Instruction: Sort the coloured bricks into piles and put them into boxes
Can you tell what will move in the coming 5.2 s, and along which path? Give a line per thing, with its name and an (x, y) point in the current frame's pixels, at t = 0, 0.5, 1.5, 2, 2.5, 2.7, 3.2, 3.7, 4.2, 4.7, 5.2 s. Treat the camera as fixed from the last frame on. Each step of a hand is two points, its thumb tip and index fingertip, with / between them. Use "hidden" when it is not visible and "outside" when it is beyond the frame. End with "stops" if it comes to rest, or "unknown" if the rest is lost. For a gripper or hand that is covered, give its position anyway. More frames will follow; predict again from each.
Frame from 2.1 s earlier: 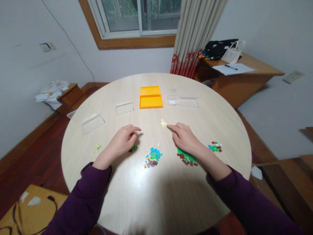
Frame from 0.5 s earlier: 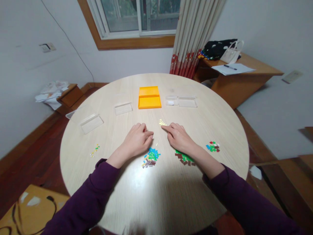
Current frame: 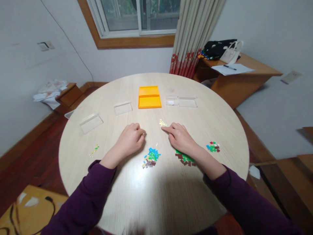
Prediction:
tiny pale yellow brick: hidden hidden hidden (164, 132) (161, 136) (163, 142) (168, 147) hidden hidden hidden hidden
left hand: (143, 135)/(144, 137) (139, 137)/(145, 138) (135, 137)/(134, 144) (135, 136)/(137, 140) (149, 140)/(159, 133) (153, 141)/(160, 137) (158, 151)/(169, 146) (156, 150)/(162, 146) (138, 138)/(140, 142) (150, 140)/(158, 133) (134, 131)/(135, 132)
right hand: (171, 133)/(161, 129) (193, 133)/(192, 140) (178, 129)/(170, 125) (176, 130)/(168, 129) (174, 131)/(165, 128) (178, 129)/(170, 123) (178, 129)/(171, 121) (178, 130)/(170, 123) (171, 136)/(162, 132) (171, 133)/(160, 126) (172, 133)/(162, 126)

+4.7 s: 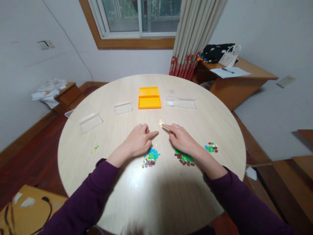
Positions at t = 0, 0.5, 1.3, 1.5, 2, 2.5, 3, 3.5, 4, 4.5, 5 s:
left hand: (149, 139)/(157, 133) (134, 130)/(134, 132) (124, 127)/(123, 130) (123, 126)/(124, 130) (133, 132)/(140, 131) (132, 136)/(139, 137) (132, 135)/(134, 142) (133, 135)/(139, 136) (133, 134)/(141, 133) stops
right hand: (171, 133)/(160, 126) (171, 133)/(162, 126) (164, 137)/(155, 136) (162, 141)/(152, 144) (171, 130)/(162, 128) (171, 131)/(162, 127) (171, 131)/(163, 130) (168, 134)/(158, 132) (173, 133)/(165, 135) (165, 141)/(158, 146) (192, 135)/(188, 141)

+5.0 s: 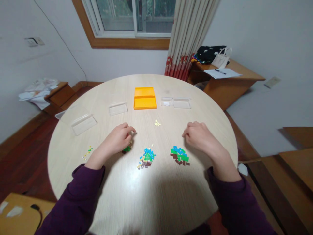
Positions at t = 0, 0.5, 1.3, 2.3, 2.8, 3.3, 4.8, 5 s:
left hand: (128, 134)/(135, 134) (128, 134)/(135, 134) (127, 134)/(135, 133) (130, 135)/(138, 131) (150, 140)/(153, 138) (131, 130)/(130, 136) (142, 136)/(150, 129) (143, 136)/(150, 131)
right hand: (187, 134)/(184, 140) (179, 126)/(170, 123) (166, 132)/(158, 130) (165, 133)/(157, 133) (166, 131)/(157, 128) (162, 133)/(153, 127) (164, 131)/(154, 121) (165, 131)/(154, 121)

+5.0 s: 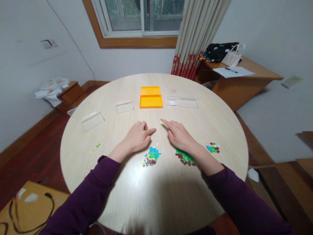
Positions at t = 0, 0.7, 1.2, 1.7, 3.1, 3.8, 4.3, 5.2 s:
left hand: (149, 134)/(155, 129) (118, 129)/(116, 136) (127, 125)/(130, 127) (146, 135)/(154, 129) (128, 126)/(133, 126) (146, 126)/(150, 119) (145, 128)/(149, 125) (148, 128)/(151, 126)
right hand: (170, 130)/(160, 120) (171, 131)/(162, 125) (169, 131)/(160, 130) (174, 128)/(165, 124) (167, 132)/(158, 132) (170, 129)/(161, 125) (172, 128)/(164, 124) (170, 126)/(161, 121)

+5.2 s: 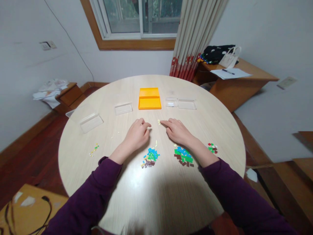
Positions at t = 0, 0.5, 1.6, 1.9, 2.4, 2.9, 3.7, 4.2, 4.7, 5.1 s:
tiny pale yellow brick: hidden hidden hidden hidden hidden hidden (157, 120) (151, 122) (150, 125) hidden
left hand: (146, 129)/(150, 127) (144, 129)/(148, 126) (129, 138)/(135, 141) (124, 141)/(132, 145) (135, 141)/(146, 137) unknown
right hand: (168, 127)/(160, 122) (164, 133)/(153, 132) (167, 127)/(158, 122) (166, 128)/(158, 123) (165, 128)/(156, 122) (166, 128)/(158, 120) (165, 127)/(158, 121) (164, 127)/(157, 123) (170, 124)/(163, 119) (167, 127)/(159, 123)

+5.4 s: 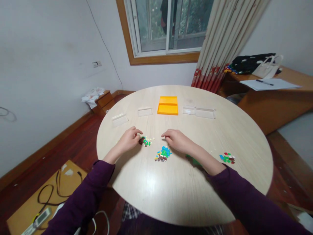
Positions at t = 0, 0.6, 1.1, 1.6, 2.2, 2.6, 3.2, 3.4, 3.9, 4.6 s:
bunch of tiny yellow and green bricks: (120, 140) (120, 140) (120, 140) (120, 140) (120, 140) (120, 140) (121, 140) (121, 140) (120, 138) (123, 134)
left hand: (137, 135)/(143, 135) (113, 141)/(117, 136) (119, 144)/(120, 137) (119, 143)/(120, 138) (110, 137)/(114, 136) (115, 141)/(117, 138) (120, 140)/(123, 142) (120, 142)/(123, 142) (118, 139)/(122, 142) (122, 135)/(125, 135)
right hand: (167, 137)/(161, 138) (155, 136)/(152, 138) (139, 132)/(135, 135) (134, 134)/(130, 137) (120, 145)/(122, 138) (122, 142)/(123, 142) (124, 140)/(122, 141) (123, 142)/(122, 142) (125, 137)/(122, 140) (127, 133)/(126, 136)

